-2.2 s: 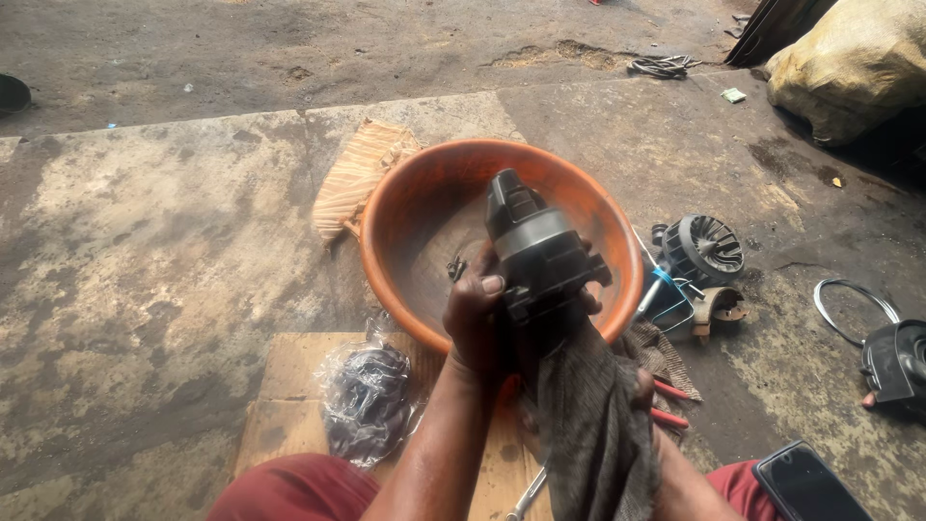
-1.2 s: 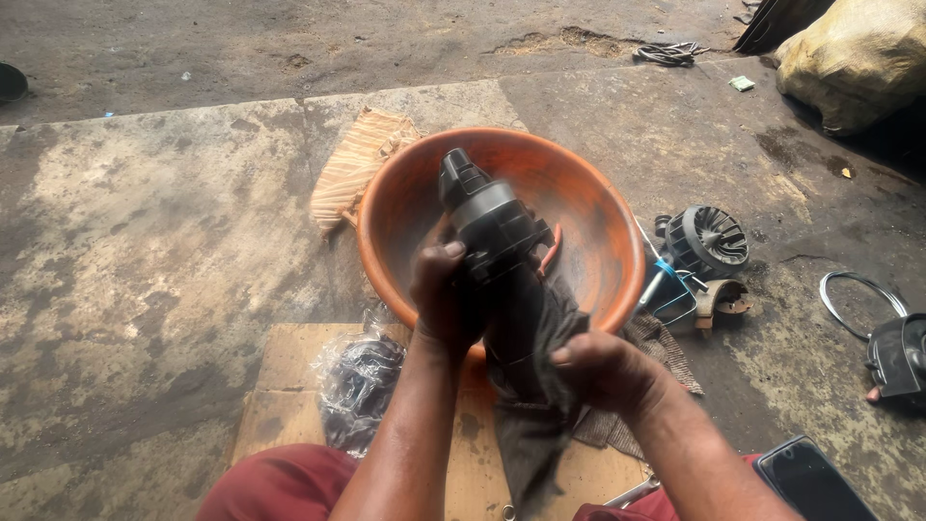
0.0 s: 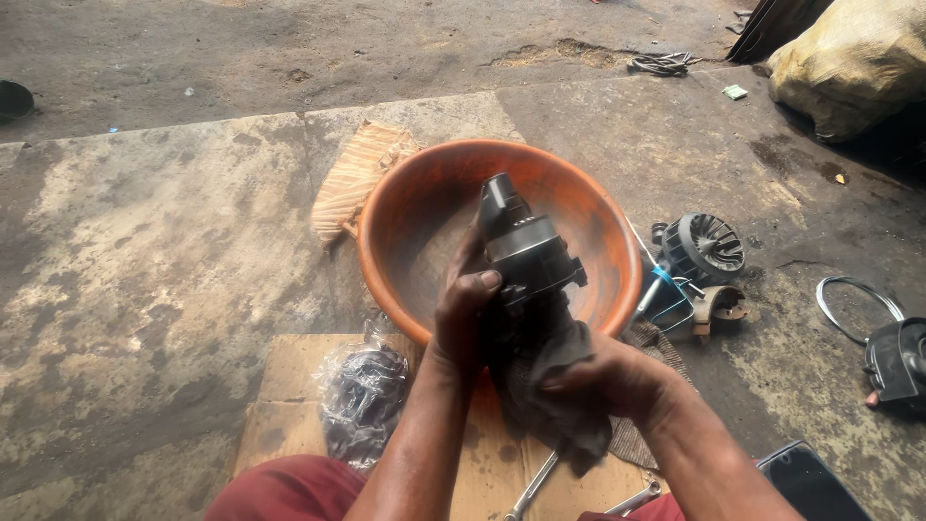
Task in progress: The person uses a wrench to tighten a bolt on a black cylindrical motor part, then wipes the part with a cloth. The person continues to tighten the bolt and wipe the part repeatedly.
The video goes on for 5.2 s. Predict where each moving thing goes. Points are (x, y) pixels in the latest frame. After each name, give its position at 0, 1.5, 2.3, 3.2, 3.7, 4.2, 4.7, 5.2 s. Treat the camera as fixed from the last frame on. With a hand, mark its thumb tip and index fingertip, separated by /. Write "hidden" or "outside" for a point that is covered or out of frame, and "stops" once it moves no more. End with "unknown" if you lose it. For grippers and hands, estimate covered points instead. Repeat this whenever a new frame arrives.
black starter motor: (528, 275) (459, 272) (498, 262) (557, 296) (552, 292) (537, 308) (513, 288) (507, 291)
dark grey cloth: (557, 391) (673, 323) (532, 349) (559, 425) (601, 379) (600, 419) (568, 341) (585, 371)
left hand: (487, 282)/(502, 206) (417, 257)/(407, 190) (474, 279)/(476, 212) (511, 251)/(522, 213) (549, 259)/(536, 251) (493, 251)/(502, 229) (491, 241)/(476, 228) (468, 234)/(461, 218)
right hand: (526, 370)/(495, 341) (713, 345)/(729, 334) (504, 356)/(501, 338) (537, 367)/(522, 345) (563, 350)/(570, 326) (541, 358)/(503, 316) (503, 351)/(532, 309) (503, 369)/(486, 339)

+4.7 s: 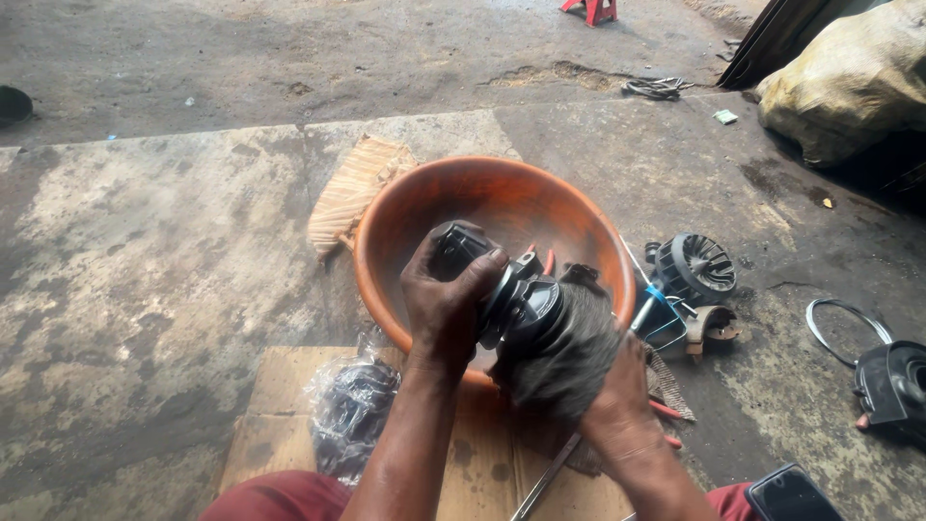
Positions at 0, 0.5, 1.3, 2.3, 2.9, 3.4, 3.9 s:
black starter motor: (514, 301) (508, 303) (495, 326) (505, 322) (518, 355) (497, 326) (512, 346)
dark grey cloth: (567, 355) (584, 385) (595, 417) (566, 432) (597, 461) (543, 357) (583, 429)
left hand: (493, 253)/(478, 240) (471, 247)/(464, 230) (438, 251)/(454, 218) (469, 273)/(478, 242) (468, 283)/(493, 241) (489, 279)/(475, 247) (480, 275)/(489, 240)
right hand: (503, 364)/(532, 322) (502, 382)/(485, 351) (545, 409)/(543, 388) (549, 420)/(517, 389) (593, 396)/(518, 358) (492, 387)/(501, 341) (528, 437)/(525, 387)

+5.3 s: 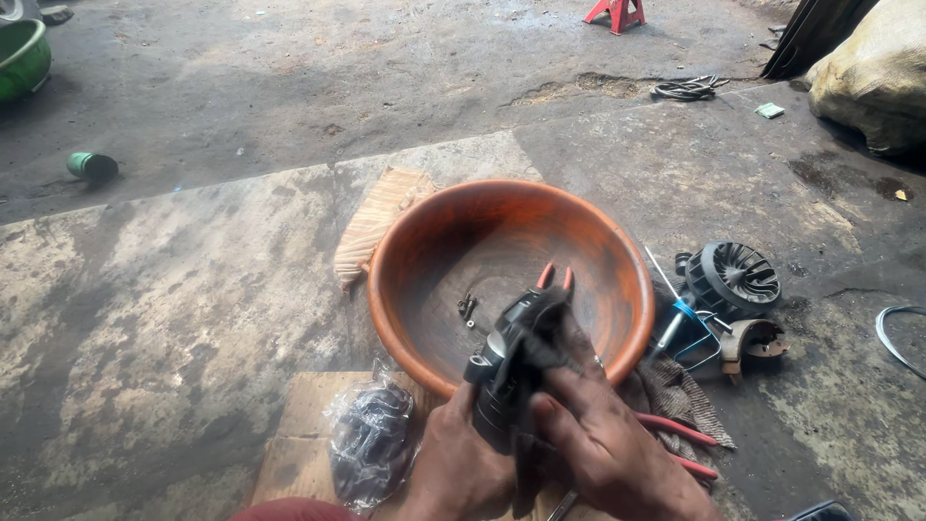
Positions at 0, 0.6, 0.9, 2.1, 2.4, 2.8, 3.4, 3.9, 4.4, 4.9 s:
black starter motor: (503, 379) (579, 442) (556, 416) (582, 439) (565, 421) (539, 400) (454, 339) (432, 342) (424, 313) (402, 311)
dark grey cloth: (535, 347) (629, 372) (575, 337) (620, 360) (599, 331) (568, 330) (472, 424) (461, 431) (391, 383) (436, 363)
left hand: (556, 445)/(520, 383) (556, 481)/(594, 432) (576, 475)/(553, 401) (566, 503)/(590, 460) (590, 484)/(567, 430) (523, 448)/(552, 400) (399, 348)/(467, 335) (368, 329)/(449, 321) (396, 359)/(447, 324) (364, 337)/(417, 315)
right hand: (516, 402)/(547, 330) (639, 374)/(568, 335) (555, 362)/(576, 325) (621, 354)/(577, 336) (569, 327)/(587, 311) (587, 340)/(549, 316) outside/(463, 437) (450, 497)/(442, 427) (411, 430)/(438, 331) (430, 450)/(459, 383)

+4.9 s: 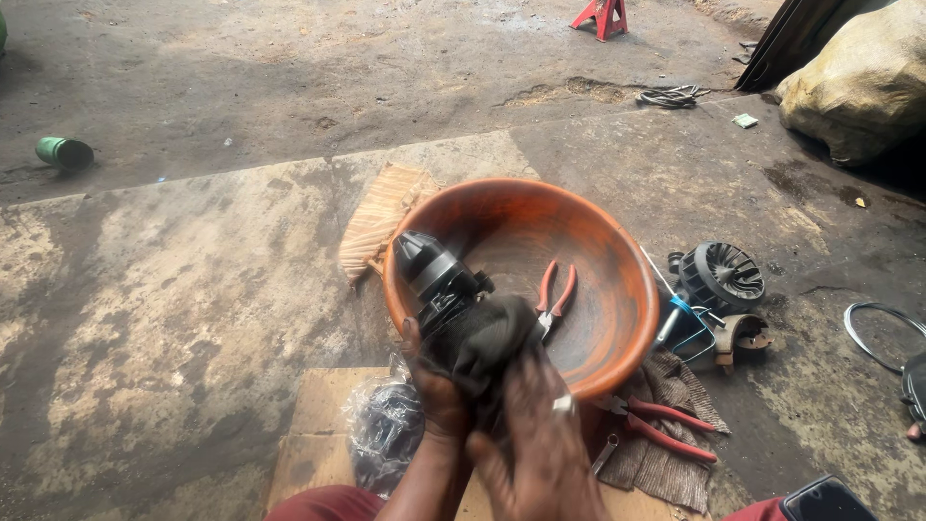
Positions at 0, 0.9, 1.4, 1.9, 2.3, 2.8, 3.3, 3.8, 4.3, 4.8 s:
black starter motor: (446, 297) (470, 318) (452, 314) (415, 325) (427, 324) (410, 325) (423, 316) (430, 323) (441, 327) (479, 325)
dark grey cloth: (492, 344) (506, 444) (542, 400) (518, 340) (500, 367) (489, 369) (476, 330) (480, 381) (482, 375) (527, 398)
left hand: (409, 322)/(459, 301) (414, 318)/(492, 287) (407, 299)/(463, 278) (366, 312)/(435, 288) (356, 322)/(437, 289) (380, 314)/(462, 282) (380, 318)/(439, 293) (386, 311)/(444, 288) (397, 316)/(455, 300) (443, 305)/(476, 301)
right hand: (490, 426)/(514, 363) (523, 444)/(481, 438) (507, 422)/(501, 379) (467, 381)/(479, 321) (499, 360)/(509, 327) (476, 409)/(530, 338) (499, 345)/(501, 354) (500, 344)/(510, 324) (498, 355)/(514, 324) (494, 430)/(538, 357)

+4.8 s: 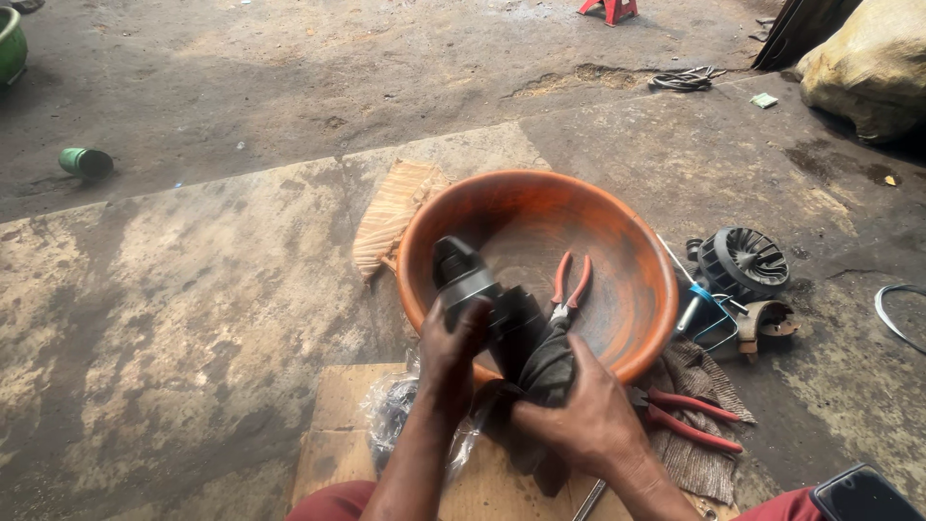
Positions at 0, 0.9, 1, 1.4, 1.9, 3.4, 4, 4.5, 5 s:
black starter motor: (492, 311) (503, 331) (504, 334) (507, 379) (489, 345) (498, 363) (520, 312) (507, 319) (552, 316)
dark grey cloth: (543, 384) (534, 370) (535, 368) (588, 410) (524, 424) (568, 459) (559, 416) (765, 245) (537, 296)
left hand: (455, 291)/(489, 287) (506, 325)/(506, 303) (502, 326)/(510, 307) (439, 325)/(506, 315) (448, 325)/(497, 303) (419, 300)/(489, 293) (538, 353)/(523, 316) (556, 355)/(511, 301) (593, 386)/(513, 298)
right hand: (510, 416)/(553, 342) (511, 401)/(535, 342) (512, 397)/(531, 335) (531, 399)/(509, 382) (499, 412)/(491, 380) (524, 437)/(507, 398) (567, 401)/(555, 363) (755, 244)/(763, 212) (518, 291)/(559, 262)

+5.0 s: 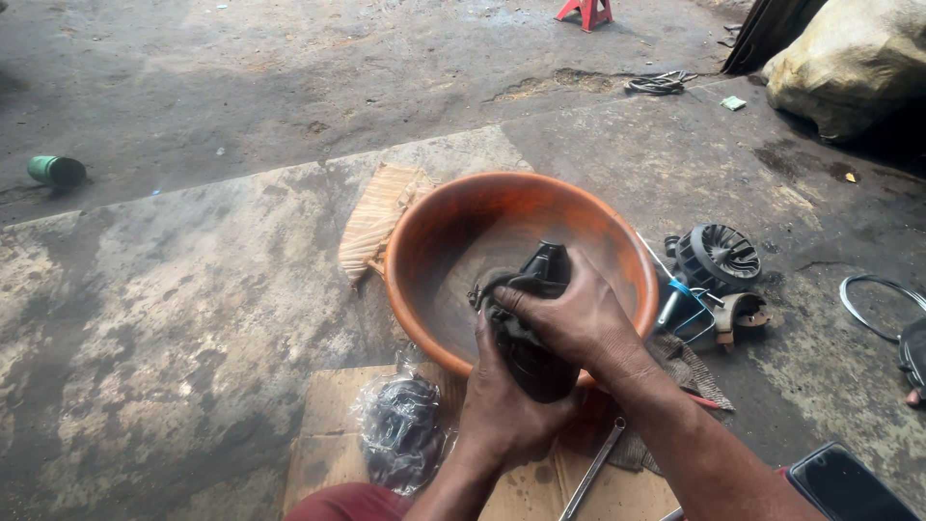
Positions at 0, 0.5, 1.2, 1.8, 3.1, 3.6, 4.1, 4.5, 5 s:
black starter motor: (535, 326) (595, 400) (603, 401) (613, 422) (567, 365) (572, 358) (554, 346) (527, 334) (504, 325)
dark grey cloth: (521, 307) (663, 361) (644, 291) (695, 358) (579, 308) (634, 284) (558, 347) (573, 343) (589, 350)
left hand: (575, 393)/(498, 308) (565, 478)/(602, 408) (597, 482)/(594, 384) (534, 458)/(615, 421) (605, 423)/(531, 327) (604, 425)/(536, 333) (588, 405)/(516, 323) (569, 396)/(489, 308) (557, 379)/(470, 305)
right hand: (503, 302)/(542, 274) (637, 354)/(537, 267) (623, 242)/(595, 247) (676, 341)/(577, 295) (560, 319)/(555, 305) (608, 253)/(621, 265) (618, 362)/(602, 350) (580, 395)/(567, 345) (587, 360)/(588, 307)

